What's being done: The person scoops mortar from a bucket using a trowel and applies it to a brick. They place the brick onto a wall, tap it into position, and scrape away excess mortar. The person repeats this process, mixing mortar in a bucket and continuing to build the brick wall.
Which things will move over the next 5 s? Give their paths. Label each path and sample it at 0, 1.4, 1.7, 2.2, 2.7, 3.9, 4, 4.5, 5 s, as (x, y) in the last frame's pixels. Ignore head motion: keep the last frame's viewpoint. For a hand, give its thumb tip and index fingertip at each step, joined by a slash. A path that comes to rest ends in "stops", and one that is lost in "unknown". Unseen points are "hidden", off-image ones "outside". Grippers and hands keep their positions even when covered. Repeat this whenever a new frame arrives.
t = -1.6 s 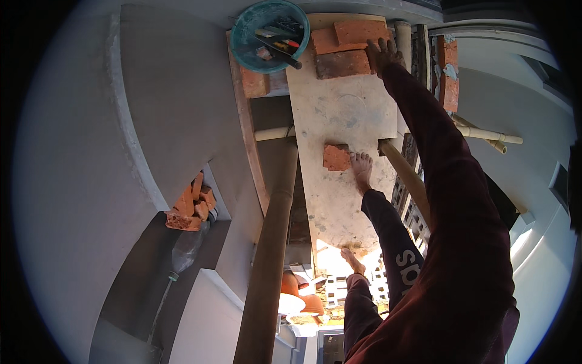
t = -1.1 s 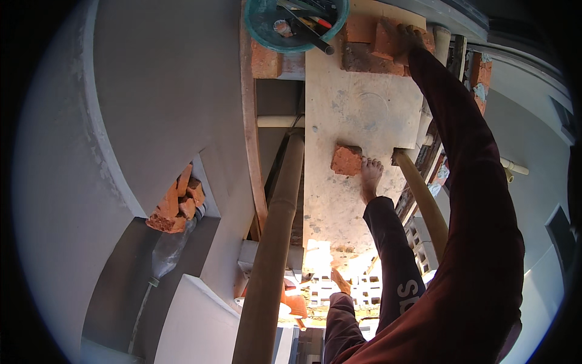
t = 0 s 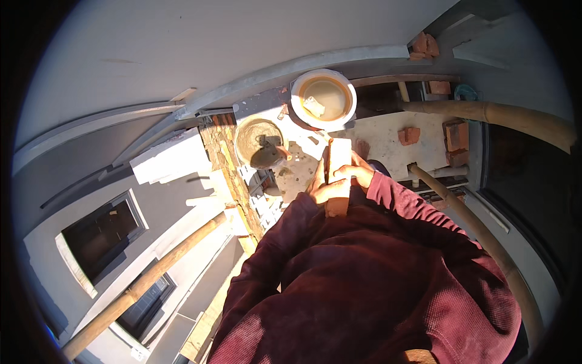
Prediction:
red clay brick: (338, 177) (211, 229) (220, 224) (220, 226) (230, 235) (217, 222) (209, 225) (219, 263) (215, 242)
steel trowel with wooden handle: (271, 144) (205, 189) (216, 197) (255, 130) (201, 228) (251, 180) (235, 154) (206, 198) (167, 145)
left hand: (339, 183)/(329, 156) (216, 223)/(218, 202) (219, 227)/(220, 207) (214, 240)/(212, 213) (216, 242)/(218, 218) (215, 234)/(210, 218) (210, 242)/(203, 223) (233, 254)/(225, 227) (228, 232)/(216, 220)
right hand: (339, 169)/(333, 152) (259, 191)/(245, 176) (263, 177)/(249, 174) (314, 122)/(301, 118) (224, 209)/(255, 209) (288, 171)/(277, 164) (285, 168)/(275, 155) (242, 169)/(228, 170) (255, 172)/(231, 154)

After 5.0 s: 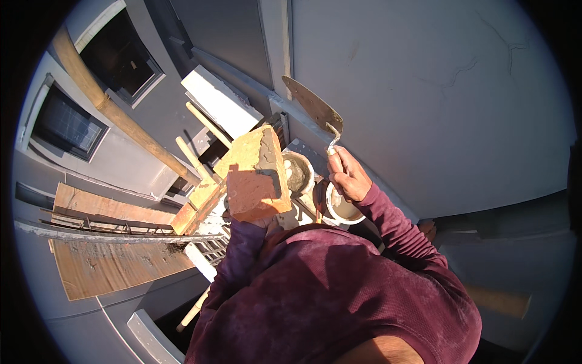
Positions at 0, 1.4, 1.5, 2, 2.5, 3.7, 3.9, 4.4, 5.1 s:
red clay brick: (258, 173) (214, 138) (219, 126) (252, 124) (257, 131) (255, 139) stops
steel trowel with wooden handle: (316, 107) (336, 206) (331, 217) (316, 235) (303, 234) (270, 142) (250, 126) (250, 132) (252, 132)
left hand: (271, 180)/(272, 166) (199, 140)/(210, 135) (213, 126)/(218, 122) (254, 135)/(248, 118) (260, 141)/(250, 131) (247, 147)/(238, 139) (248, 147)/(242, 141) stops
right hand: (331, 176)/(330, 156) (340, 244)/(345, 229) (333, 251)/(339, 236) (312, 263)/(323, 252) (302, 256)/(307, 252) (277, 168)/(283, 158) (258, 155)/(262, 143) (252, 155)/(257, 145) (253, 157)/(258, 148)

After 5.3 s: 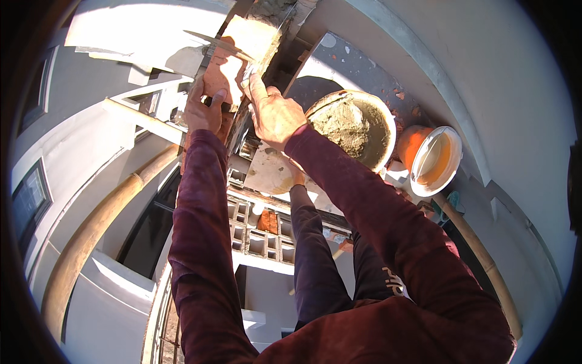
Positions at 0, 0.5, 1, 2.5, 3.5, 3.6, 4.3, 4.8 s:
steel trowel with wooden handle: (225, 46) (222, 46) (209, 81) (227, 44) (274, 68) (271, 71) (240, 132) (379, 161)
left hand: (223, 92)/(204, 78) (222, 93)/(203, 77) (217, 96)/(205, 82) (222, 91)/(208, 77) (221, 94)/(205, 73) (220, 94)/(204, 74) (207, 89)/(197, 74) (233, 99)/(214, 79)
right hand: (253, 109)/(256, 78) (251, 110)/(252, 72) (237, 139)/(240, 109) (248, 113)/(255, 80) (240, 115)/(244, 106) (241, 122)/(244, 110) (229, 194)/(228, 180) (366, 229)/(366, 215)

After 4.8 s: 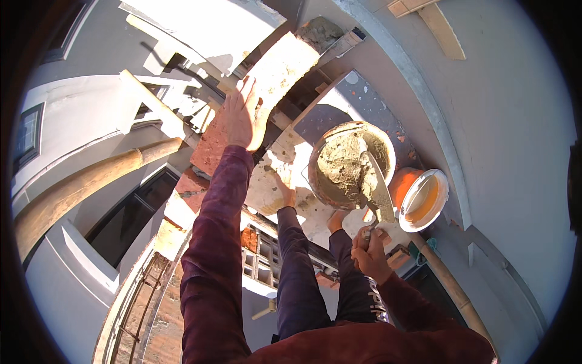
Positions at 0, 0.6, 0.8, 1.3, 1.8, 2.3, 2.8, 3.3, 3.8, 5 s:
steel trowel with wooden handle: (378, 189) (256, 40) (255, 61) (238, 76) (221, 79) (263, 114) (371, 198) (382, 299) (366, 278) (353, 255)
left hand: (266, 103)/(255, 80) (302, 115)/(283, 87) (305, 112)/(283, 86) (306, 112)/(285, 85) (327, 206)/(314, 181) (318, 281)/(308, 262) (272, 292)/(263, 281) (322, 236)/(324, 231) (387, 252)/(389, 243) (460, 213)/(469, 219)
right hand: (358, 250)/(359, 237) (312, 29)/(309, 23) (298, 47)/(299, 45) (279, 61)/(281, 60) (306, 70)/(288, 64) (301, 165)/(301, 150) (359, 257)/(366, 246) (364, 305)/(363, 305) (359, 278)/(357, 279) (346, 274)/(344, 269)

